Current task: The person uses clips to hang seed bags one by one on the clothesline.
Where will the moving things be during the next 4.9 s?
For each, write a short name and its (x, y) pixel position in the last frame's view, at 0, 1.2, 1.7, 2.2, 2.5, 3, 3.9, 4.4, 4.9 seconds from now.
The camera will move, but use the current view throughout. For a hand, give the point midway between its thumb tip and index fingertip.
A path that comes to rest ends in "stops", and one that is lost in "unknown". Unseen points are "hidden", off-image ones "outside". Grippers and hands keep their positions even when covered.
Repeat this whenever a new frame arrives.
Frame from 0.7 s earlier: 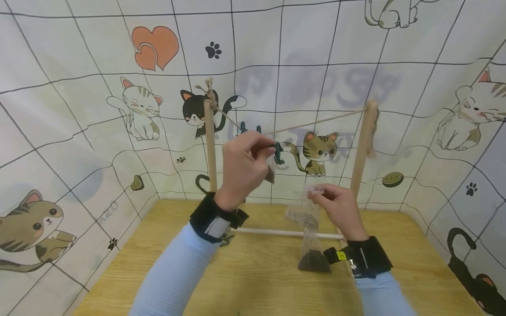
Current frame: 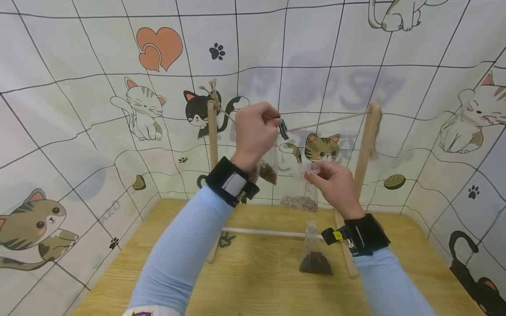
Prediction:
clear bag of pale seeds: (300, 192) (290, 165) stops
dark green clip: (283, 130) (287, 139) stops
left hand: (282, 118) (288, 126) (293, 128) (294, 133) (282, 132) (258, 156) (252, 210) (252, 222) (240, 223)
right hand: (310, 173) (299, 144) (299, 144) (299, 146) (310, 150) (324, 172) (309, 221) (302, 235) (290, 238)

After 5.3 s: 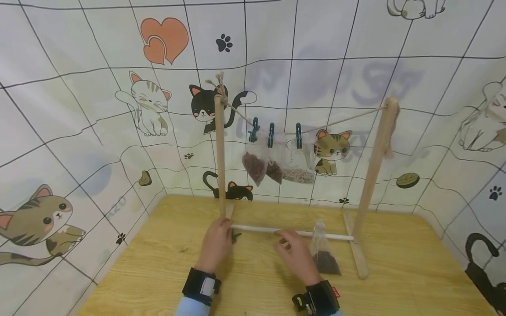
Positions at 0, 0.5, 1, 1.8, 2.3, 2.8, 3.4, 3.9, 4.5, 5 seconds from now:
dark green clip: (236, 236) (236, 236) (239, 237) (246, 238) (269, 230) (278, 235) (278, 234) (274, 234) (272, 239) (270, 244)
left hand: (235, 226) (238, 238) unknown
right hand: (278, 239) (271, 240) (271, 241) (276, 243) (287, 238) (287, 240) (283, 245) (297, 237) (330, 235) (329, 239)

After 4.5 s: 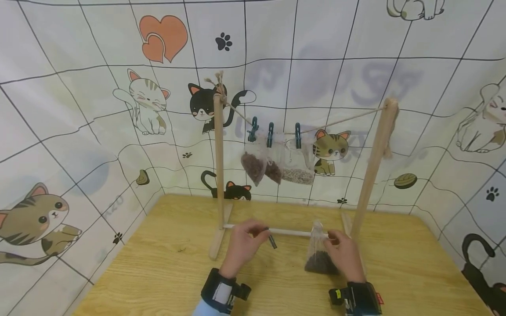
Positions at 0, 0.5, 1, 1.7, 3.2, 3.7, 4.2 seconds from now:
clear bag of black seeds: (319, 254) (318, 253) (321, 256) (333, 261) (397, 229) (378, 194) (371, 177)
dark green clip: (271, 239) (269, 244) (270, 243) (279, 244) (324, 126) (330, 123) (333, 130)
left hand: (273, 231) (271, 235) (271, 235) (281, 238) (326, 114) (332, 109) (335, 115)
right hand: (328, 235) (328, 239) (326, 237) (325, 242) (347, 184) (348, 159) (350, 146)

